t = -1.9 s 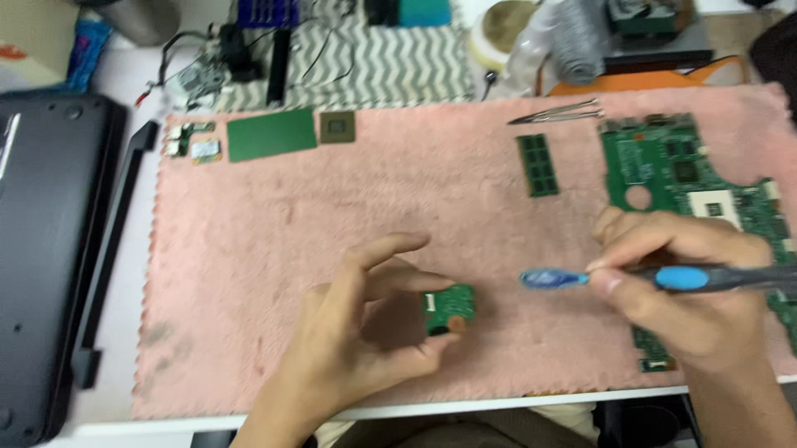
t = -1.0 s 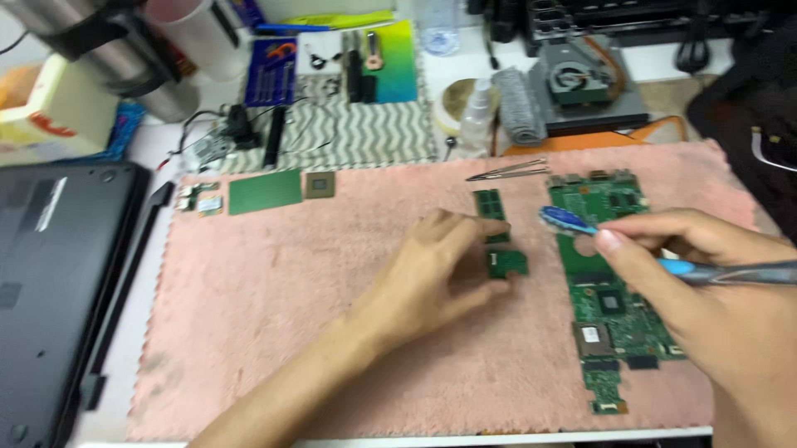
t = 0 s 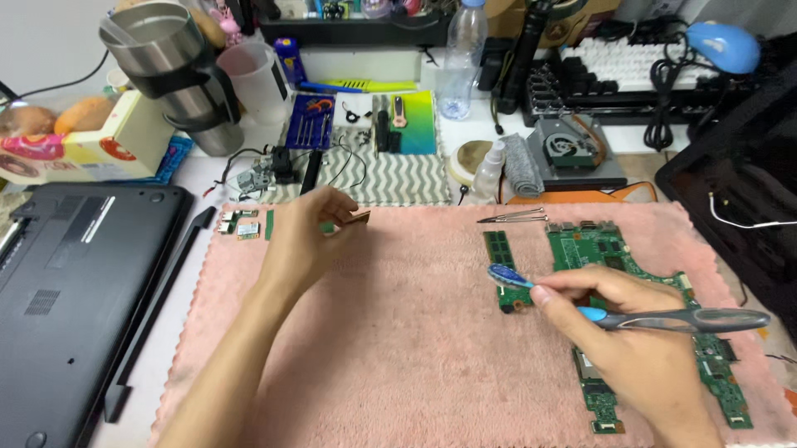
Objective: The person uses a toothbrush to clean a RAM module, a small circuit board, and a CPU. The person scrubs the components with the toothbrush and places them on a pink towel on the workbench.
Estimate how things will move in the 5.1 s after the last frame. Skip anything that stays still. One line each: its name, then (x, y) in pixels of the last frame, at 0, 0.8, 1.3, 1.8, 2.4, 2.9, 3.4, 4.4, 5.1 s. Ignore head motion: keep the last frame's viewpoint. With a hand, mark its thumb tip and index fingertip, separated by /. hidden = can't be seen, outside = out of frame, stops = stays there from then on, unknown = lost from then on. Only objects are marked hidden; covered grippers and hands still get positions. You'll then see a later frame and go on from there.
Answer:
blue and gray toothbrush: (623, 320) (554, 366) (544, 380) (554, 376) (594, 375) (604, 380) stops
square CPU chip: (355, 219) (437, 320) (445, 325) (443, 328) (444, 329) (448, 342) (460, 350) (428, 349) (436, 361)
left hand: (353, 227)/(354, 213) (429, 337)/(467, 324) (441, 347)/(455, 306) (443, 350)/(467, 325) (439, 351)/(470, 322) (440, 365)/(462, 327) (462, 389)/(466, 328) (387, 351)/(470, 331) (391, 355)/(476, 341)
right hand: (542, 290)/(539, 288) (481, 328)/(471, 307) (471, 343)/(465, 331) (483, 329)/(480, 317) (518, 317)/(519, 306) (549, 328)/(550, 313) (564, 343)/(566, 329) (558, 345)/(559, 329) (566, 345)/(568, 332)

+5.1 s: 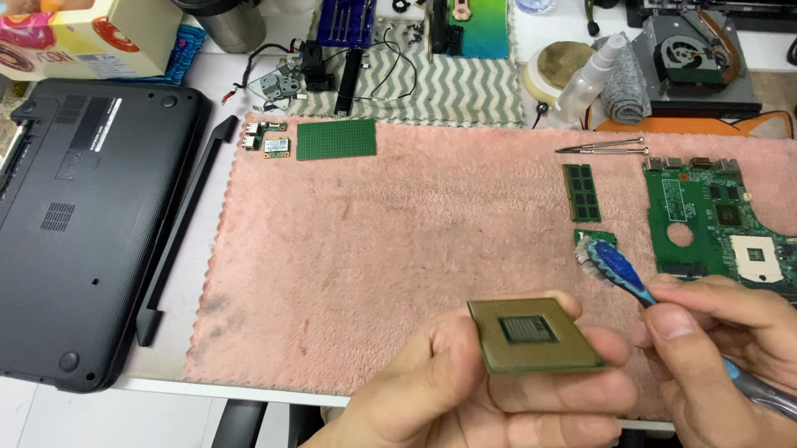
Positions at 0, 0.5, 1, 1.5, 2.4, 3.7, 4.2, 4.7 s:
blue and gray toothbrush: (716, 361) (768, 410) (738, 377) (728, 380) (718, 350) (735, 348) (740, 351) (743, 361)
square CPU chip: (533, 333) (544, 338) (549, 356) (547, 344) (524, 310) (528, 299) (527, 297) (534, 310)
left hand: (469, 319)/(573, 305) (493, 332)/(558, 315) (504, 345)/(566, 345) (506, 335)/(545, 344) (480, 296)/(549, 306) (487, 293)/(540, 288) (488, 289)/(529, 283) (496, 304)/(548, 299)
right hand: (662, 310)/(669, 294) (706, 367)/(709, 335) (636, 312)/(641, 289) (631, 337)/(628, 309) (610, 282)/(613, 270) (602, 293)/(591, 280) (602, 296)/(589, 284) (616, 320)/(601, 304)

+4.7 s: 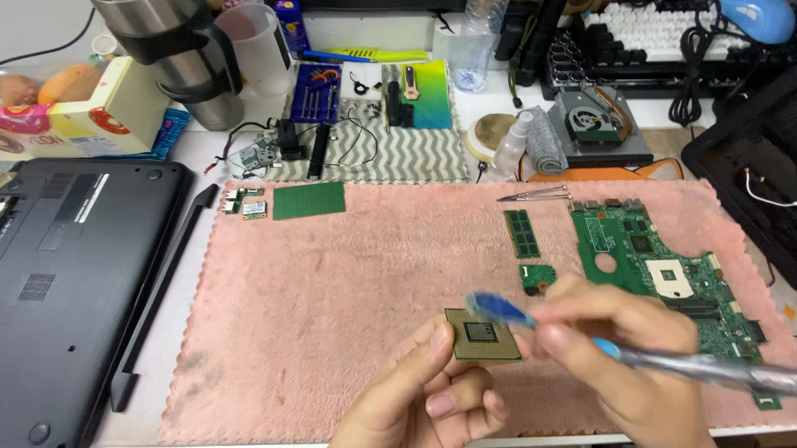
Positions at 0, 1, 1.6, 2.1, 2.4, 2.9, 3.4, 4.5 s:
blue and gray toothbrush: (635, 356) (649, 343) (648, 341) (642, 349) (645, 353) (629, 346) (614, 366) (672, 360)
square CPU chip: (482, 333) (472, 340) (489, 346) (488, 347) (489, 348) (477, 333) (482, 342) (491, 360)
left hand: (449, 331)/(493, 323) (440, 331)/(498, 329) (453, 346)/(522, 346) (452, 342)/(513, 345) (458, 349)/(507, 337) (447, 331)/(502, 341) (454, 334)/(509, 344) (458, 354)/(517, 364)
right hand: (544, 334)/(533, 323) (583, 324)/(575, 308) (579, 318)/(574, 302) (574, 331)/(571, 311) (582, 337)/(578, 313) (553, 327)/(553, 312) (546, 358)/(532, 334) (627, 358)/(613, 331)

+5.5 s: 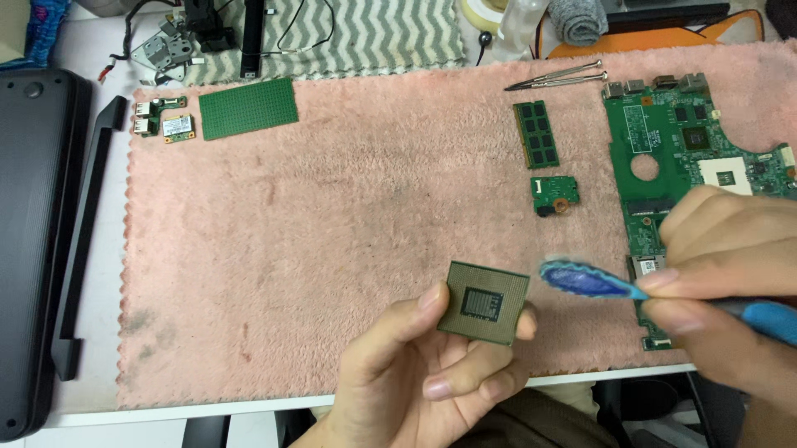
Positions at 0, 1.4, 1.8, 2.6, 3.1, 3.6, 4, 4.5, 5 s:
blue and gray toothbrush: (747, 314) (733, 339) (736, 326) (730, 304) (728, 307) (705, 322) (744, 308) (756, 280) (696, 278)
square CPU chip: (483, 302) (490, 314) (490, 298) (475, 295) (479, 296) (482, 286) (480, 282) (475, 286) (478, 280)
left hand: (443, 294)/(514, 307) (452, 303)/(540, 332) (454, 294)/(518, 306) (437, 291)/(506, 297) (439, 292)/(512, 296) (447, 288)/(505, 276) (446, 280)/(504, 284) stops
right hand: (659, 306)/(639, 279) (643, 338)/(621, 305) (639, 322)/(623, 289) (647, 299)/(636, 268) (642, 299)/(635, 270) (614, 322)/(594, 286) (613, 272)/(604, 263) (638, 253)/(624, 235) (594, 273)/(581, 261)

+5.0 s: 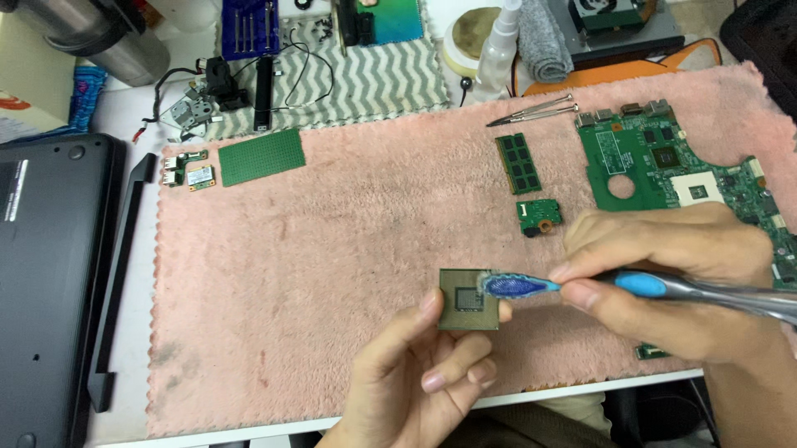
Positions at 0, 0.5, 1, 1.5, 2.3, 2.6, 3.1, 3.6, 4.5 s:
blue and gray toothbrush: (648, 285) (634, 278) (644, 277) (654, 290) (642, 300) (613, 320) (611, 314) (639, 310) (653, 291)
square CPU chip: (470, 299) (472, 292) (481, 284) (481, 307) (478, 319) (473, 320) (469, 317) (478, 321) (480, 332)
left hand: (437, 299)/(491, 300) (437, 293)/(498, 289) (452, 293)/(495, 290) (466, 340)/(465, 276) (472, 341)/(469, 292) (465, 332)/(470, 293) (455, 324)/(456, 288) (473, 334)/(477, 294) (479, 350)/(474, 308)
right hand: (563, 286)/(552, 276) (547, 281)/(530, 267) (569, 276)/(556, 263) (574, 268)/(568, 256) (567, 285)/(565, 263) (529, 308)/(521, 287) (525, 306)/(516, 286) (558, 304)/(544, 288) (574, 277)/(568, 259)

